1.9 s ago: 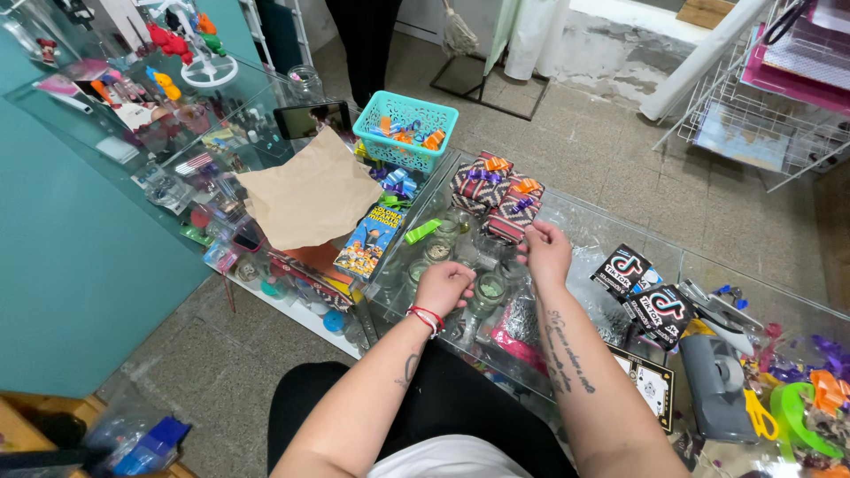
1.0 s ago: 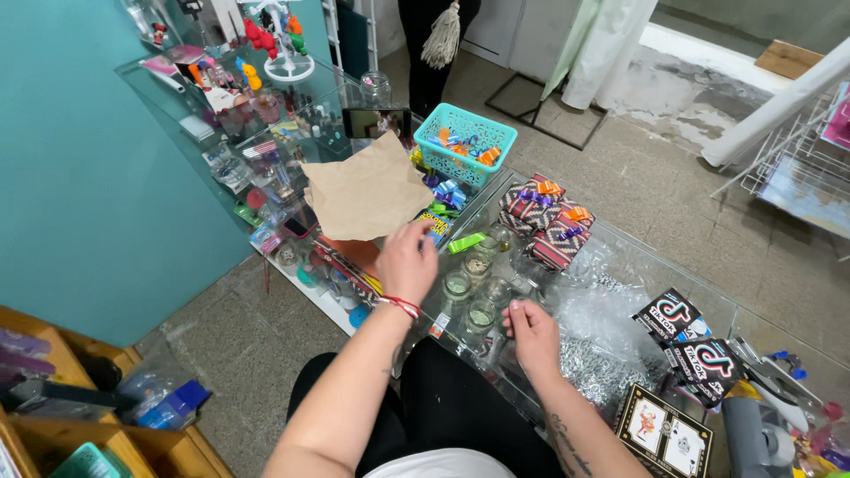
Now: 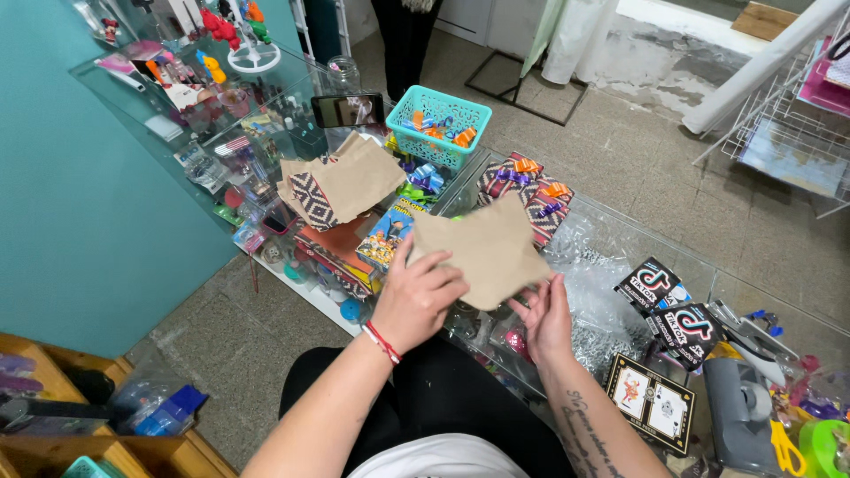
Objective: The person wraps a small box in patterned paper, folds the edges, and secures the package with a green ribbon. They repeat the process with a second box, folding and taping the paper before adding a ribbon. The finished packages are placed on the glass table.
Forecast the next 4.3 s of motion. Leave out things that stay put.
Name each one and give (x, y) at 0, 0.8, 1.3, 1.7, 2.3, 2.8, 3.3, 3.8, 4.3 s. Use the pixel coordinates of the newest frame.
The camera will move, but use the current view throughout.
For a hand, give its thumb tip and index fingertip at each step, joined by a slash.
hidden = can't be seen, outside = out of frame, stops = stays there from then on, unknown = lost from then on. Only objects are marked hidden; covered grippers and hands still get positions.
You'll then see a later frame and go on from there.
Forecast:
patterned wrapping paper sheet with brown back: (481, 252) (500, 304) (498, 296) (488, 310) (489, 301) (490, 292) stops
small blue cartoon-printed box: (389, 234) (389, 234) (389, 234) (389, 234) (389, 234) (389, 234) (389, 234) (405, 232) (514, 278)
left hand: (456, 289)/(467, 290) (472, 322)/(477, 324) (494, 324)/(491, 286) (491, 340)/(501, 306) (494, 326)/(504, 294) (497, 317)/(504, 286) (495, 295)/(501, 287) (409, 254)/(384, 221) (499, 311)/(488, 266)
right hand: (560, 277)/(536, 268) (492, 353)/(491, 328) (491, 346)/(496, 311) (501, 317)/(497, 301) (496, 283)/(506, 257) (495, 274)/(507, 248) (499, 312)/(512, 283) (498, 310)/(512, 281) (502, 312)/(511, 298)

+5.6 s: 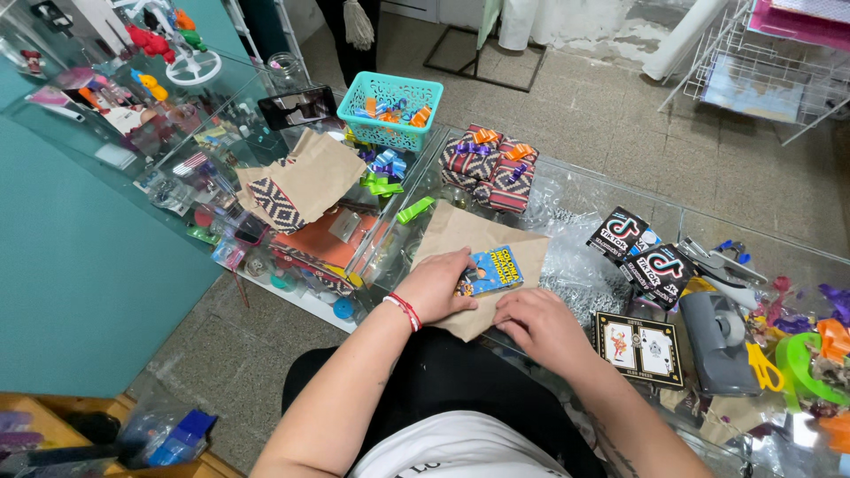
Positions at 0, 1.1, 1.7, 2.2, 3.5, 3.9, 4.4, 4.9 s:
small blue cartoon-printed box: (483, 272) (483, 268) (472, 274) hidden hidden (472, 266) (469, 267) (461, 272)
left hand: (475, 304)/(473, 265) (468, 280)/(477, 252) (450, 231)/(448, 230) (464, 287)/(461, 287) (459, 269)/(461, 268) (441, 272)/(446, 246) (458, 286)/(457, 272) (451, 233)/(436, 206)
right hand: (499, 325)/(497, 323) (490, 287)/(479, 268) (481, 286)/(476, 263) (474, 296)/(492, 288) (469, 297)/(488, 270) (472, 294)/(481, 265) (473, 282)/(475, 260) (489, 258)/(482, 254)

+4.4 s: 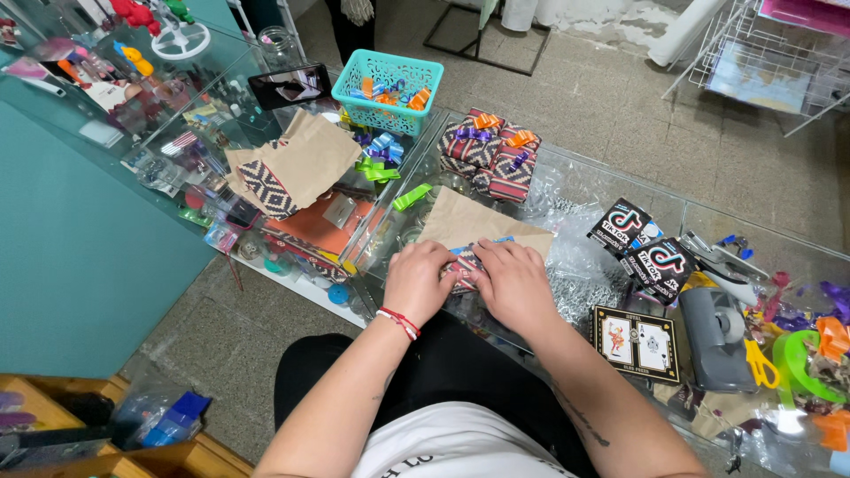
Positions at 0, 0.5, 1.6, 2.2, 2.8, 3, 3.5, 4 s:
patterned wrapping paper sheet with brown back: (473, 247) (461, 248) (480, 267) (481, 266) (476, 268) (476, 266) (484, 264) (478, 259)
left hand: (456, 277)/(455, 262) (451, 222)/(435, 194) (463, 270)/(462, 274) (458, 274)/(463, 275) (432, 258)/(431, 262) (429, 259)/(429, 261) (463, 274)/(462, 273) (478, 287)/(475, 282)
right hand: (471, 274)/(475, 251) (489, 249)/(482, 244) (506, 258)/(506, 231) (502, 274)/(487, 272) (489, 280)/(488, 268) (490, 288)/(488, 271) (489, 295)/(494, 281) (495, 295)/(494, 281)

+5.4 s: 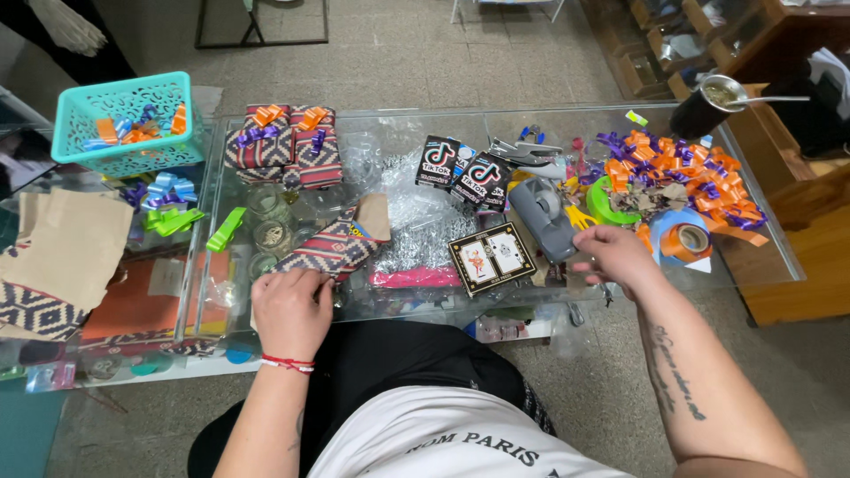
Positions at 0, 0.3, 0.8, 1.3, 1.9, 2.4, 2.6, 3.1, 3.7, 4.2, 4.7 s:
right hand: (579, 243)/(575, 242) (577, 243)/(575, 242) (575, 250)/(574, 250) (574, 257)/(575, 258) (569, 264)/(568, 263) (504, 266)/(506, 258) (422, 270)/(421, 260) (345, 284)/(335, 241) (339, 281)/(338, 236) (342, 278)/(338, 273) (338, 276)/(330, 269)

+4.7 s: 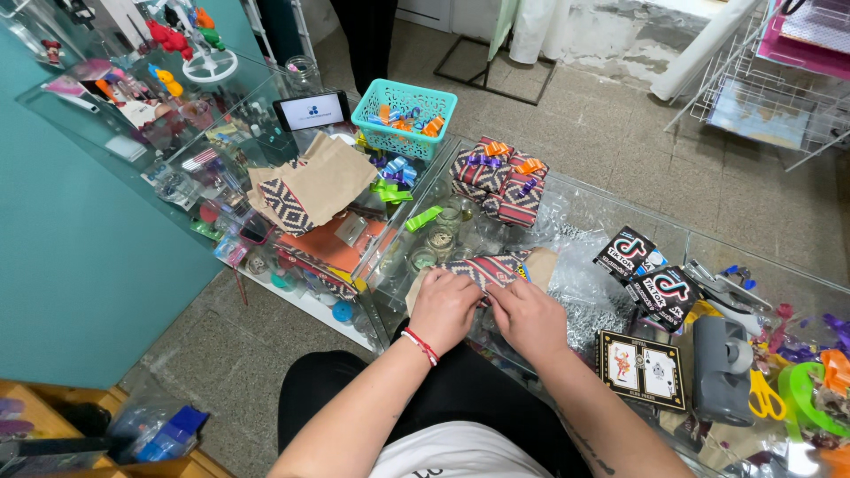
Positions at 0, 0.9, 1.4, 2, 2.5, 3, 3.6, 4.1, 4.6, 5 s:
patterned wrapping paper sheet with brown back: (483, 274) (482, 270) (482, 271) (493, 272) (498, 284) (499, 286) (502, 281) stops
left hand: (476, 302)/(474, 301) (421, 272)/(420, 261) (420, 274)/(404, 265) (447, 287)/(462, 267) (453, 307)/(463, 302) (463, 312)/(468, 307) (465, 314)/(467, 308) (458, 308)/(465, 295) (471, 334)/(462, 330) (472, 320)/(462, 321)
right hand: (495, 300)/(492, 291) (482, 304)/(476, 278) (492, 296)/(470, 279) (486, 308)/(481, 295) (503, 321)/(494, 312) (491, 338)/(494, 317) (482, 328)/(496, 317) (479, 332)/(497, 316) stops

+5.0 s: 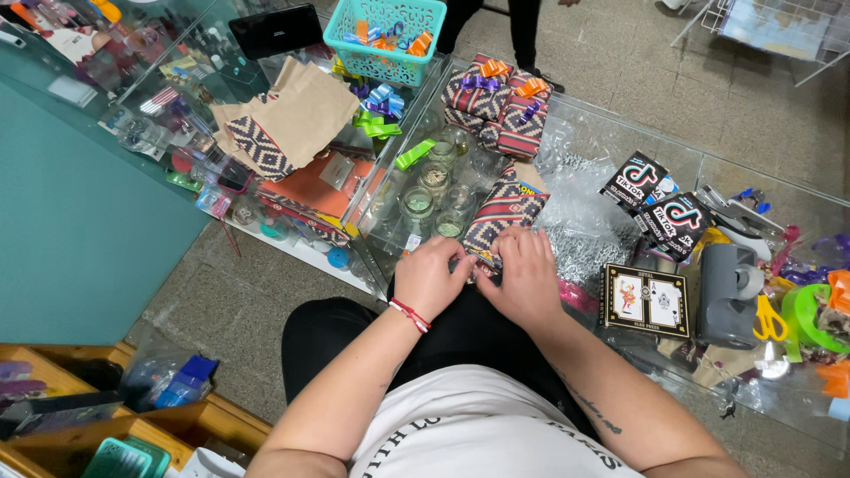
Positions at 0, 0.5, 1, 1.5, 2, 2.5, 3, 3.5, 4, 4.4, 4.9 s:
patterned wrapping paper sheet with brown back: (505, 218) (502, 219) (503, 219) (501, 217) (458, 219) stops
small blue cartoon-printed box: (526, 190) (525, 192) (526, 191) (526, 188) (439, 187) stops
left hand: (471, 260)/(461, 262) (458, 250)/(455, 250) (463, 251)/(463, 251) (468, 249)/(463, 252) (486, 269)/(488, 268) (488, 242)/(495, 210) (497, 251)/(499, 209) (498, 256)/(498, 209) (497, 259)/(498, 209) (499, 257)/(498, 209) (499, 251)/(496, 207)
right hand: (478, 274)/(497, 254) (479, 275)/(497, 254) (481, 276)/(497, 254) (481, 277)/(497, 251) (509, 254)/(509, 236) (492, 280)/(508, 258) (493, 275)/(504, 268) (495, 275)/(504, 265) (491, 274)/(506, 263) (498, 267)/(509, 265) (502, 273)/(506, 266)

